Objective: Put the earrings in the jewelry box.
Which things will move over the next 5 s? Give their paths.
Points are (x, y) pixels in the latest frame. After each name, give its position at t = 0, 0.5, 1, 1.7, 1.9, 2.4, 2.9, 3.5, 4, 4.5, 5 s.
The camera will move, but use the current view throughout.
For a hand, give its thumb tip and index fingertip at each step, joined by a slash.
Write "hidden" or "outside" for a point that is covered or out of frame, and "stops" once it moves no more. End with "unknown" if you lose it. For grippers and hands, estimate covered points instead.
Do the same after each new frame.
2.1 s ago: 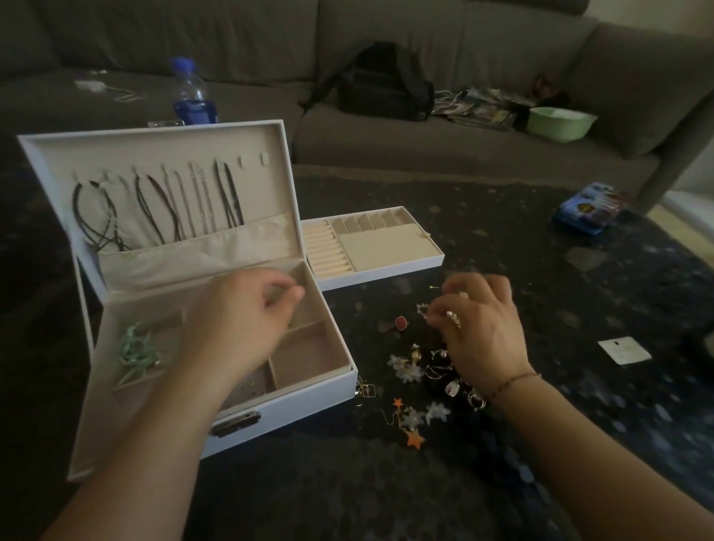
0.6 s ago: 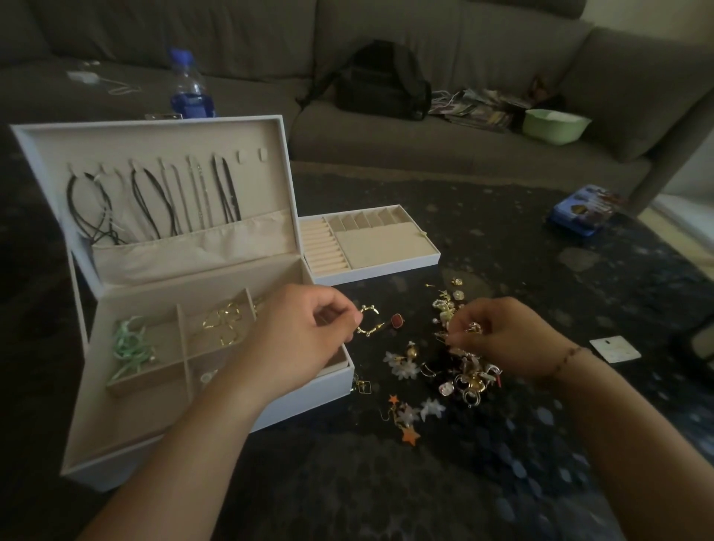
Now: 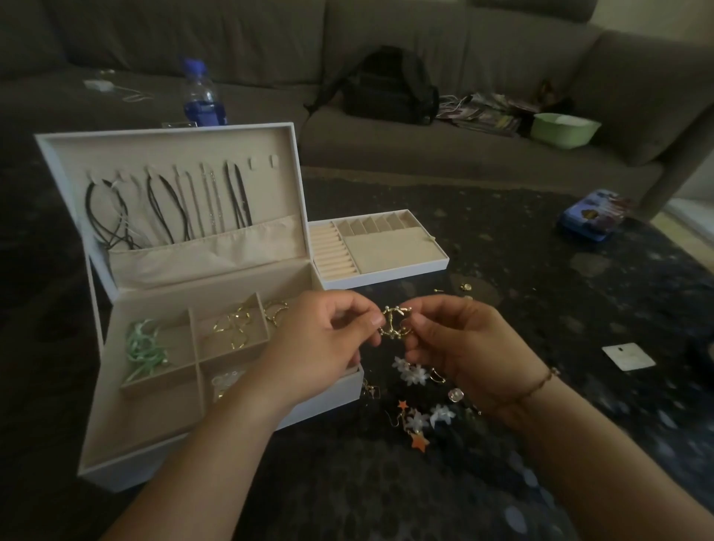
gold hoop earring: (389, 323) (374, 303) (285, 316) stops
gold hoop earring: (399, 320) (377, 306) (287, 318) stops
translucent flower earring: (431, 417) (431, 417) (431, 417) (411, 363) (404, 358) (368, 343) (331, 327) (249, 335) (164, 345) (103, 374) (134, 387)
translucent flower earring: (411, 371) (411, 371) (411, 371) (411, 371) (411, 371) (411, 371) (411, 371) (413, 310) (173, 372) (114, 374) (143, 390)
left hand: (377, 312)/(388, 323) (370, 307)/(373, 312) (286, 312)/(279, 313) (434, 373)/(435, 322) (431, 383)/(442, 316) (345, 288)/(355, 292) (345, 287)/(354, 287) (427, 330)/(432, 329) (183, 309)/(193, 326) (132, 368)/(156, 343) (195, 380)/(182, 402)
right hand: (411, 323)/(397, 315) (409, 304)/(400, 292) (435, 398)/(420, 385) (419, 373)/(419, 374) (410, 370)/(415, 367) (408, 385)/(405, 369) (411, 354)/(409, 360) (426, 310)/(411, 326) (393, 316)/(376, 318) (378, 319)/(374, 319) (413, 311)/(410, 311)

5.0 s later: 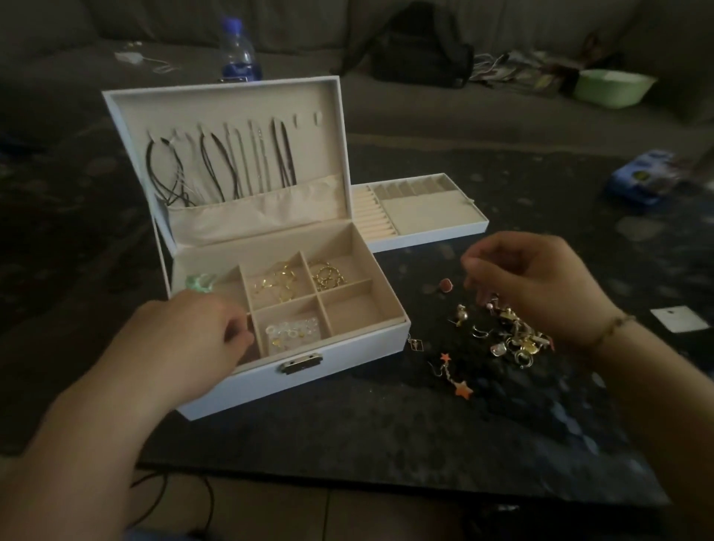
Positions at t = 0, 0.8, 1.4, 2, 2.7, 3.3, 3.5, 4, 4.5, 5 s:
translucent flower earring: (206, 327) (233, 349) stops
translucent flower earring: (214, 329) (240, 354) stops
pile of assorted earrings: (511, 332) (511, 332) (511, 332) (511, 332) (511, 332) (504, 292) (503, 292) (526, 315) stops
left hand: (255, 326)/(245, 344) (465, 355)/(489, 335) (467, 403)/(497, 363) (464, 406)/(494, 347) (488, 394)/(481, 342) (486, 338)/(483, 328) (483, 339)/(481, 331) (467, 344)/(477, 334) (468, 348)/(486, 343) (464, 346)/(484, 341)
right hand: (462, 264)/(459, 263) (463, 395)/(445, 361) (464, 389)/(442, 361) (464, 390)/(448, 374) (466, 361)/(463, 333) (459, 366)/(452, 309) (479, 395)/(452, 333) (593, 346)/(553, 315) (496, 312)/(478, 273) (505, 322)/(501, 313)

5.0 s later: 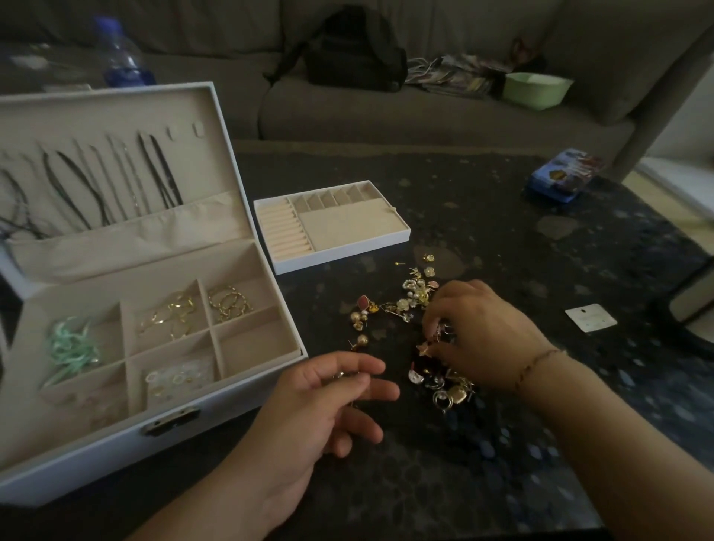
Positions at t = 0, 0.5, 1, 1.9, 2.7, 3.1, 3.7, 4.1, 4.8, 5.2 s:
orange star dangle earring: hidden hidden hidden (239, 312) hidden hidden hidden hidden (246, 347) (246, 347)
orange star dangle earring: (425, 349) (442, 349) (379, 344) (182, 327) hidden hidden hidden hidden (230, 367) (230, 367)
flower and pearl dangle earring: hidden hidden hidden hidden hidden hidden (435, 313) (459, 313) (374, 307) (382, 319)
left hand: (366, 376)/(386, 368) (367, 379)/(387, 371) (367, 363)/(395, 351) (260, 293)/(279, 272) (262, 325)/(279, 320) (270, 291)/(280, 285) (299, 309)/(305, 312) (296, 307)/(305, 309) (374, 355)/(368, 297) (385, 387)/(375, 315)
right hand: (418, 340)/(414, 330) (416, 360)/(409, 345) (466, 267)/(464, 267) (291, 376)/(264, 298) (436, 270)/(427, 243) (437, 310)/(425, 281) (435, 318)/(416, 304) (462, 298)/(450, 295) (389, 304)/(378, 291) (393, 303)/(387, 294)

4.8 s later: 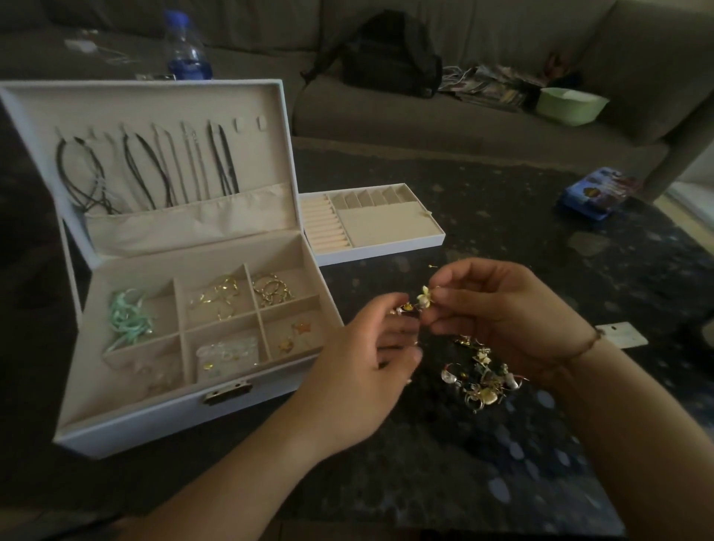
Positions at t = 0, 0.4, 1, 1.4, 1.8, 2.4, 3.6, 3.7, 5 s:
flower and pearl dangle earring: (423, 303) (426, 316) (453, 317) (460, 324) (456, 322) (427, 341) (419, 329) (418, 330) (410, 353)
left hand: (417, 350)/(413, 294) (422, 382)/(416, 313) (435, 362)/(478, 351) (440, 363)/(486, 364) (434, 355)/(467, 375) (419, 346)/(436, 386) (412, 336)/(423, 348) (412, 340)/(427, 348) (392, 337)/(429, 335)
right hand: (440, 302)/(427, 289) (442, 302)/(435, 293) (492, 266)/(478, 250) (499, 265)/(484, 252) (490, 278)/(478, 269) (429, 363)/(424, 353) (424, 348)/(407, 334) (429, 344)/(411, 335) unknown

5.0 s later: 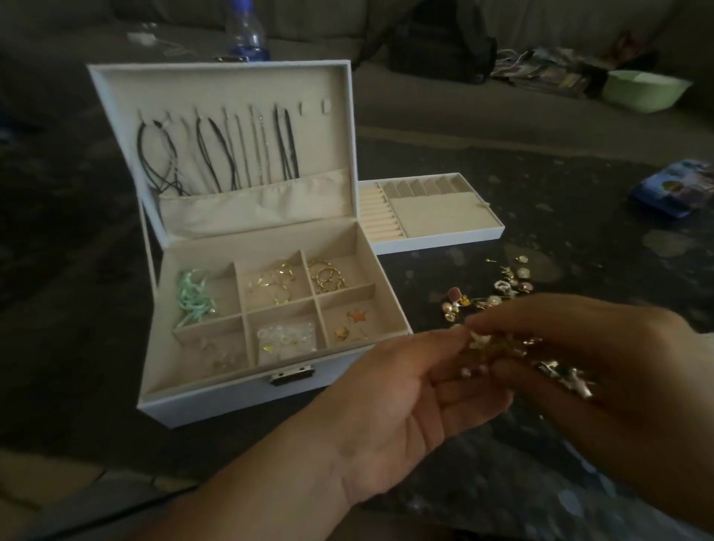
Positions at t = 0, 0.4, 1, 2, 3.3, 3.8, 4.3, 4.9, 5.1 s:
jewelry tray insert with flap: (426, 212) (426, 212) (426, 212) (424, 204) (355, 193) (266, 288) (274, 295) stops
flower and pearl dangle earring: (482, 349) (425, 340) (367, 332) (367, 332) (367, 332) hidden hidden hidden hidden
left hand: (469, 331)/(505, 332) (381, 275)/(405, 273) (368, 281)/(385, 291) (382, 349)/(360, 264) (150, 211)/(178, 207) (138, 215)/(177, 225) (187, 233)/(187, 212) (201, 239)/(198, 217) (195, 236)/(201, 218)

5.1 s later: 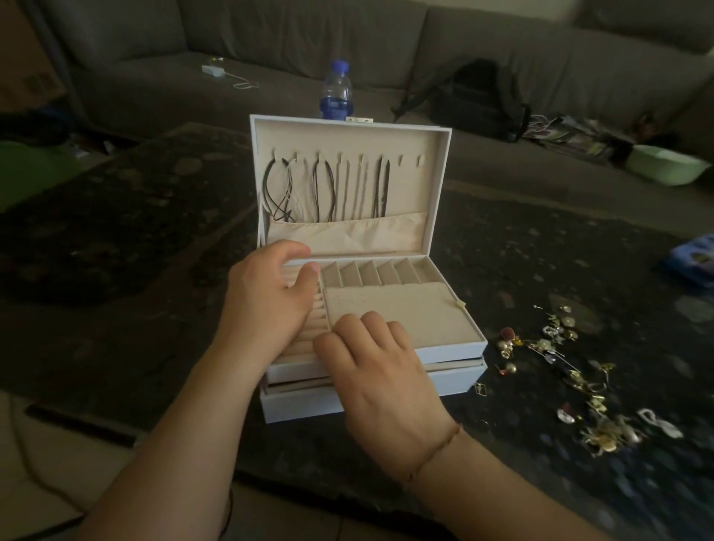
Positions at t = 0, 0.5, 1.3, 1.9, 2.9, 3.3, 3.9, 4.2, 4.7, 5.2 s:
left hand: (310, 258)/(312, 243) (326, 309)/(334, 287) (406, 344)/(373, 254) (215, 309)/(214, 287) (411, 402)/(400, 409) (447, 383)/(422, 390) (475, 412)/(465, 407) (492, 408)/(477, 405) (536, 451)/(522, 449) (567, 450)/(598, 476)
right hand: (346, 360)/(329, 356) (356, 384)/(332, 376) (461, 287)/(451, 294) (323, 430)/(324, 375) (602, 368)/(582, 349) (657, 411)/(647, 396) (656, 451)/(647, 436) (616, 463)/(599, 435) (612, 449)/(584, 446) (581, 478)/(562, 462)

